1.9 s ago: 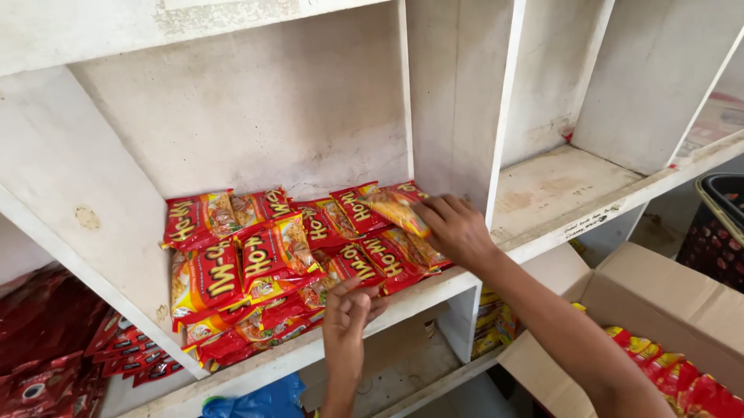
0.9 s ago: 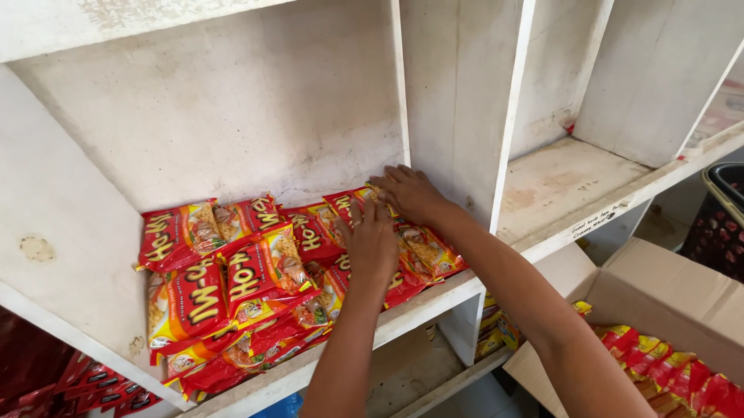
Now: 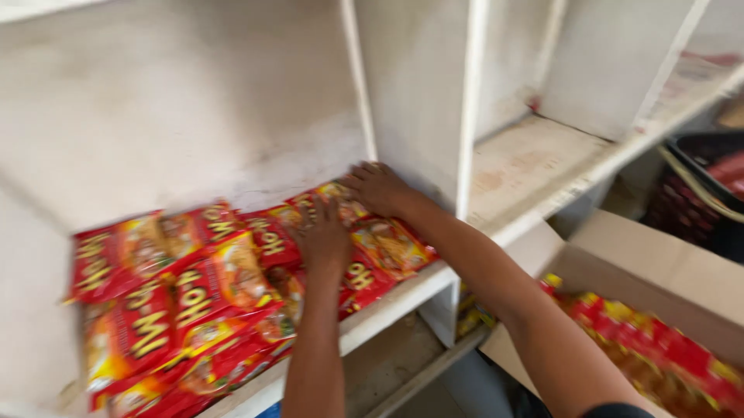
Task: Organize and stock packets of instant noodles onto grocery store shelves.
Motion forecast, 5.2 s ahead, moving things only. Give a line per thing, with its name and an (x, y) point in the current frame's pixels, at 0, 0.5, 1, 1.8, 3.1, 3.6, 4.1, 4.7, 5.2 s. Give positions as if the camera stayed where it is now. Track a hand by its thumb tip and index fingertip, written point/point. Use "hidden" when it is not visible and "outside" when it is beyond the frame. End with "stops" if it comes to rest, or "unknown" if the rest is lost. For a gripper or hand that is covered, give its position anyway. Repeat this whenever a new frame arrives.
red Ho-Mi noodle packet: (351, 197) (341, 178) (341, 178) (341, 178) hidden hidden hidden hidden hidden
red Ho-Mi noodle packet: hidden hidden (565, 293) (560, 273) outside outside outside outside outside
left hand: (343, 224)/(330, 199) (476, 322)/(477, 298) outside/(628, 397) (575, 411)/(573, 384) outside/(353, 417) outside outside outside outside
right hand: (350, 200)/(342, 181) (564, 248)/(557, 235) (578, 298)/(575, 287) (573, 272)/(582, 266) (429, 368)/(430, 368) (418, 373)/(418, 369) (415, 377)/(411, 386) outside/(395, 403) outside/(395, 403)

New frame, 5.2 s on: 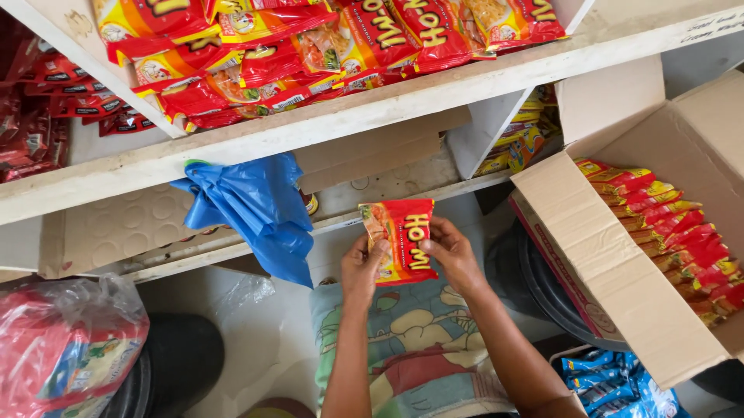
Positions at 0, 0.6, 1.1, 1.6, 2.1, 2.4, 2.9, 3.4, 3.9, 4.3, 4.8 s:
red Ho-Mi noodle packet: (399, 240) (401, 253) (405, 266) (404, 254) (400, 251) (401, 254) (404, 254) (403, 256) (414, 266) (410, 256) (404, 258)
left hand: (386, 243)/(387, 235) (367, 238)/(374, 236) (390, 231)/(387, 222) (365, 233)/(370, 236) (354, 242)/(361, 243) (354, 244)/(355, 244) (355, 246)/(360, 247) (354, 247)/(359, 249) (406, 277)/(399, 258) (398, 267)/(395, 250) (403, 262)/(397, 248)
right hand: (421, 243)/(420, 222) (418, 263)/(418, 233) (418, 275)/(411, 242) (422, 261)/(416, 223) (437, 219)/(436, 223) (442, 226)/(442, 227) (447, 222)/(444, 226) (442, 224)/(442, 227) (430, 225)/(429, 224) (446, 217)/(443, 217) (424, 245)/(418, 233)

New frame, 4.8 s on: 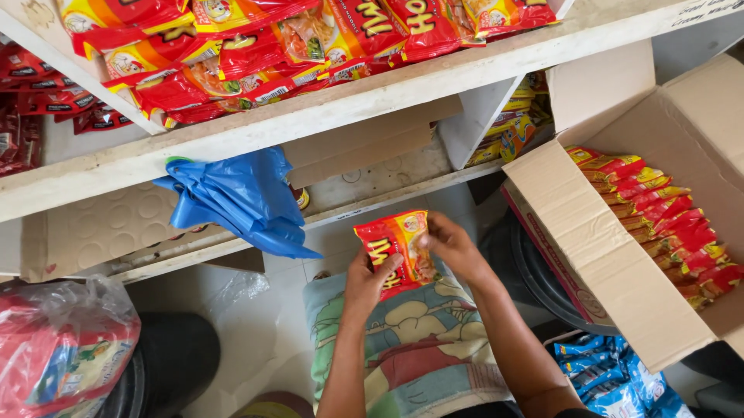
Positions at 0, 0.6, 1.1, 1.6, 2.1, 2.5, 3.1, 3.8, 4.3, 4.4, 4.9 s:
red Ho-Mi noodle packet: (398, 253) (369, 233) (368, 227) (381, 224) (421, 182) (442, 162) (496, 12) (513, 5) (532, 10) (534, 11) (530, 21)
left hand: (397, 257)/(390, 242) (366, 240)/(358, 228) (355, 238)/(354, 228) (380, 230)/(366, 215) (430, 199)/(415, 172) (454, 169)/(443, 142) outside outside outside outside (539, 4)/outside
right hand: (418, 239)/(412, 227) (421, 232)/(419, 236) (391, 271)/(387, 269) (439, 239)/(447, 214) (446, 210)/(456, 182) (469, 186)/(477, 159) (532, 80)/(541, 19) (547, 59)/(540, 2) (500, 85)/(519, 29) (483, 94)/(505, 42) (461, 111)/(500, 49)

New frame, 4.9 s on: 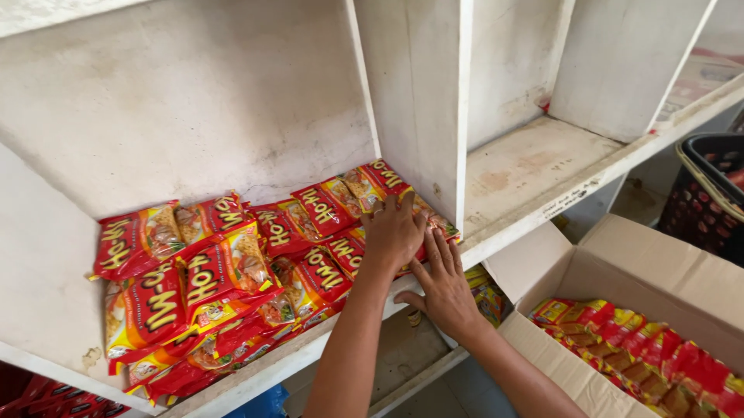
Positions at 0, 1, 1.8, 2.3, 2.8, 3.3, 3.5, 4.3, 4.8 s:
red Ho-Mi noodle packet: (425, 221) (423, 217) (405, 206) stops
red Ho-Mi noodle packet: hidden hidden (591, 302) (579, 292) (563, 277) (388, 412) (381, 415) outside outside
left hand: (424, 213)/(409, 194) (430, 223)/(416, 198) outside outside outside outside/(360, 399) outside/(351, 410) outside outside
right hand: (397, 296)/(407, 249) (426, 412)/(422, 396) (586, 311)/(584, 307) (580, 298)/(578, 293) (594, 284)/(603, 286) (417, 376)/(415, 362) (403, 386)/(404, 379) (427, 377)/(424, 389) (423, 378)/(423, 383)

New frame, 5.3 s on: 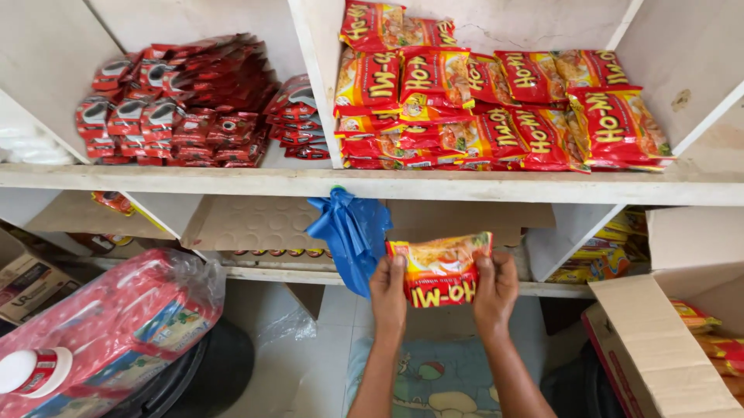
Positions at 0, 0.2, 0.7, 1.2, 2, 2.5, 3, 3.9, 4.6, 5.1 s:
red Ho-Mi noodle packet: (441, 271) (436, 264) (440, 269) (445, 284) (453, 288) (454, 309) (459, 281) (463, 300) (466, 285) (465, 289)
left hand: (392, 259)/(404, 262) (394, 254)/(395, 264) (403, 255)/(405, 255) (404, 260)/(409, 261) (428, 287)/(424, 273) (423, 279)/(426, 277) (430, 292)/(422, 281) (427, 277)/(429, 281) (432, 273)/(429, 283) (427, 267)/(424, 277)
right hand: (485, 260)/(483, 262) (483, 254)/(484, 252) (483, 254)/(480, 251) (495, 266)/(491, 274) (489, 276)/(491, 263) (474, 284)/(474, 289) (501, 288)/(501, 278) (500, 277)/(496, 276) (503, 267)/(505, 271) (505, 266)/(502, 270)

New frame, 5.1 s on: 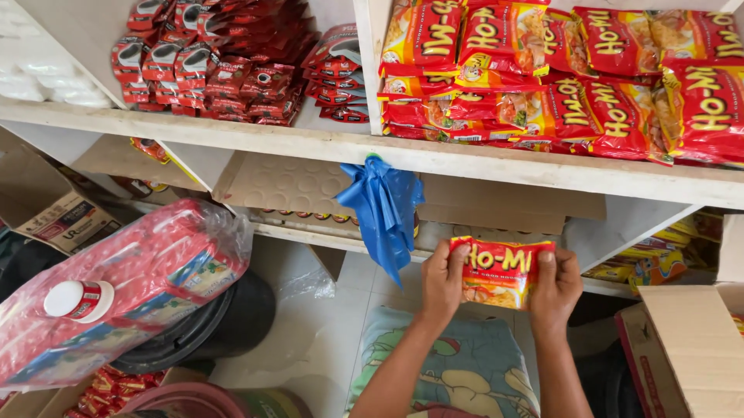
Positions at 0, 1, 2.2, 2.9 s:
red Ho-Mi noodle packet: (500, 273) (483, 296) (488, 295) (484, 303)
left hand: (463, 245)/(458, 255) (455, 274)/(454, 282) (457, 284)/(456, 264) (463, 281)/(465, 283)
right hand: (548, 254)/(543, 258) (524, 288)/(521, 289) (529, 301)/(524, 302) (516, 306)/(512, 298)

